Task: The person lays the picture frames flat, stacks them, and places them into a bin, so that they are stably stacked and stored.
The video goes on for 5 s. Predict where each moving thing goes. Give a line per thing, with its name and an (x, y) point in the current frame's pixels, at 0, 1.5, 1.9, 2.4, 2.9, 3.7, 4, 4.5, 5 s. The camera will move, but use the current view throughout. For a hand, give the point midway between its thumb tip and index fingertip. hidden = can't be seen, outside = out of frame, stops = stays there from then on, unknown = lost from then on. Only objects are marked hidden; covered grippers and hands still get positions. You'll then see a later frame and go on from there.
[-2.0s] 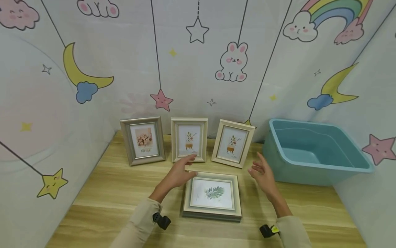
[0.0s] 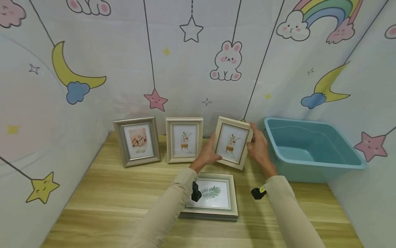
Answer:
light wood picture frame with plant print: (232, 143) (228, 150) (228, 149) (227, 151) (221, 156) (218, 165) (220, 168) (221, 172) (221, 172)
left hand: (214, 144) (185, 153) (189, 156) (195, 163) (190, 165) (187, 166) stops
right hand: (246, 132) (249, 149) (249, 150) (247, 155) (242, 163) (242, 163) (242, 159) (238, 164) (243, 174)

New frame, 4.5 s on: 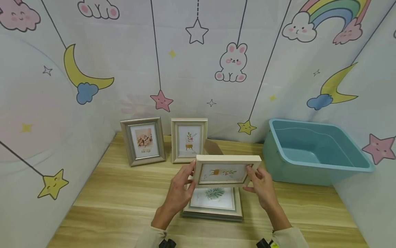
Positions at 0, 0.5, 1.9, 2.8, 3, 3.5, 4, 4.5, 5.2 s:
light wood picture frame with plant print: (225, 172) (226, 172) (229, 189) (230, 186) (228, 183) (225, 181) (222, 178) (220, 177) (218, 180)
left hand: (193, 170) (192, 169) (201, 175) (194, 183) (193, 179) (192, 174) (190, 167) (188, 160) (188, 164)
right hand: (242, 165) (247, 175) (246, 184) (251, 182) (249, 180) (252, 181) (248, 181) (245, 182) (241, 183)

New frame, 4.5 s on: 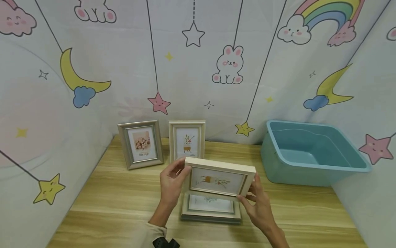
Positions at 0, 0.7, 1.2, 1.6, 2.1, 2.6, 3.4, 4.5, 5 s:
light wood picture frame with plant print: (218, 179) (216, 182) (213, 191) (213, 192) stops
left hand: (186, 162) (185, 166) (186, 177) (187, 180) (185, 182) (185, 184) (184, 185) (177, 176) (169, 159)
right hand: (243, 184) (239, 185) (236, 192) (234, 190) (232, 191) (232, 192) (231, 193) (232, 184) (225, 151)

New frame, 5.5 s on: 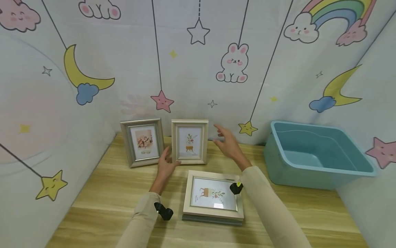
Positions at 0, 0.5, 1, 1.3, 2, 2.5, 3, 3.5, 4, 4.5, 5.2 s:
cream ridged picture frame with plant print: (190, 142) (189, 142) (190, 142) (191, 140) (195, 135) (202, 145) (206, 150) (209, 151) (208, 151) (207, 153) (206, 159)
left hand: (172, 153) (174, 154) (175, 154) (174, 152) (174, 148) (174, 156) (174, 162) (172, 162) (180, 161) (179, 162) (176, 162)
right hand: (210, 132) (202, 126) (202, 127) (204, 125) (212, 120) (221, 132) (229, 141) (233, 145) (233, 147) (235, 150) (232, 157)

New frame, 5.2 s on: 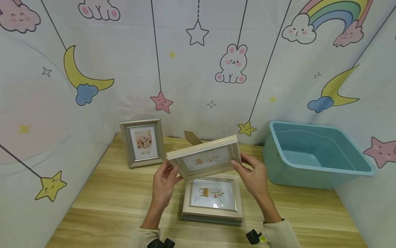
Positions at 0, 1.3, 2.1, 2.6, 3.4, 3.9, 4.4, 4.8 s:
cream ridged picture frame with plant print: (205, 159) (213, 173) (218, 187) (221, 188) (224, 183) (219, 181) (216, 179) (217, 176)
left hand: (175, 163) (182, 164) (190, 173) (195, 175) (191, 177) (186, 171) (185, 169) (185, 165)
right hand: (231, 157) (231, 174) (237, 184) (240, 183) (244, 180) (248, 182) (247, 183) (246, 178)

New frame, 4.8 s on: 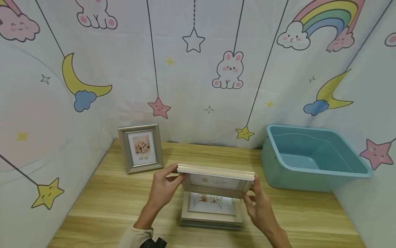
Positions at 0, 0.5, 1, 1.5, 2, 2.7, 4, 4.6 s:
cream ridged picture frame with plant print: (215, 180) (213, 180) (214, 182) (213, 189) (213, 190) (212, 193) stops
left hand: (183, 170) (181, 164) (180, 165) (183, 178) (183, 179) (184, 182) (183, 187) (167, 176)
right hand: (244, 182) (241, 181) (241, 181) (240, 185) (238, 185) (235, 187) (234, 190) (235, 171)

